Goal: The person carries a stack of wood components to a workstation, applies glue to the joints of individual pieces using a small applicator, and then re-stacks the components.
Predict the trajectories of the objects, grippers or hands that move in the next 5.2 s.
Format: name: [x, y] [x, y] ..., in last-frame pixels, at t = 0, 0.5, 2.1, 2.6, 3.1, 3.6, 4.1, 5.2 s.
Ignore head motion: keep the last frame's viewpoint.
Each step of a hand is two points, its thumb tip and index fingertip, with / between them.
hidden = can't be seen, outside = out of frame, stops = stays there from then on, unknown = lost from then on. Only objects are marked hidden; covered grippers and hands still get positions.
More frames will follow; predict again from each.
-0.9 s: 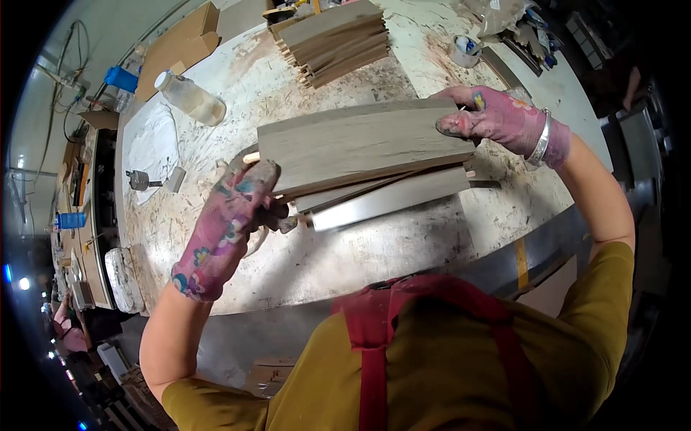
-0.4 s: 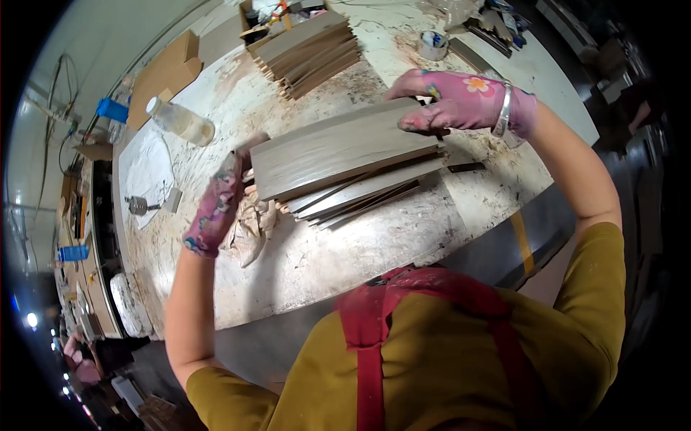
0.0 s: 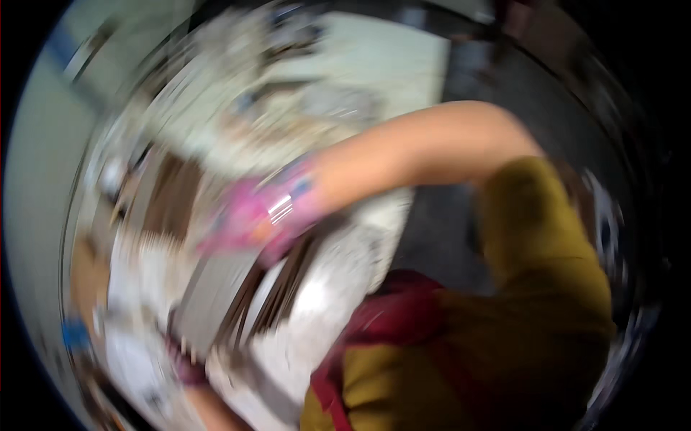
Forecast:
large stack of grey wood panels: [238, 293] [247, 260] [235, 281] [246, 279] [243, 285] [250, 285] [268, 293] [268, 293]
small bundle of grey wood panels: [149, 192] [149, 192] [149, 192] [149, 192] [149, 192] [149, 192] [149, 192] [136, 243]
left hand: [221, 305]/[191, 290] [264, 215]/[252, 189] [181, 249]/[225, 243] [264, 326]/[250, 322] [191, 359]/[195, 338] [257, 333]/[240, 328] [154, 253]/[117, 237] [148, 322]/[99, 269]
right hand: [264, 262]/[203, 253] [284, 287]/[267, 273] [314, 328]/[316, 307] [304, 208]/[297, 202] [318, 182]/[306, 181] [289, 194]/[275, 197] [192, 145]/[198, 146] [163, 157]/[143, 146]

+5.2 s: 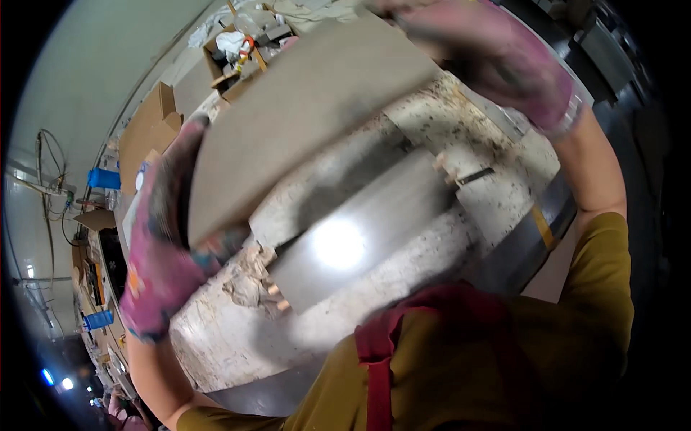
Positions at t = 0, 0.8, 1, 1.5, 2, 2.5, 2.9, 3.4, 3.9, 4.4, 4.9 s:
large stack of grey wood panels: [362, 232] [362, 232] [362, 232] [362, 232] [356, 230] [344, 228] [330, 224] [338, 224] [336, 231] [356, 240] [365, 236]
small bundle of grey wood panels: [302, 119] [344, 246] [345, 241] [345, 232] [342, 190] [330, 193] [318, 197] [323, 200] [327, 213] [361, 236] [369, 223]
left hand: [246, 219]/[206, 122] [311, 305]/[287, 220] [296, 295]/[294, 224] [226, 184]/[260, 161] [259, 237]/[275, 220] [261, 241]/[275, 225] [267, 237]/[279, 223] [279, 240]/[290, 231] [304, 256]/[335, 253] [321, 263]/[340, 261] [349, 275]/[360, 262]
right hand: [425, 54]/[375, 20] [430, 219]/[348, 178] [427, 210]/[342, 179] [460, 300]/[437, 280] [363, 289]/[364, 275] [369, 292]/[366, 276] [392, 249]/[400, 243] [439, 198]/[449, 212] [409, 162]/[401, 179] [449, 191]/[431, 203] [452, 211]/[442, 220]

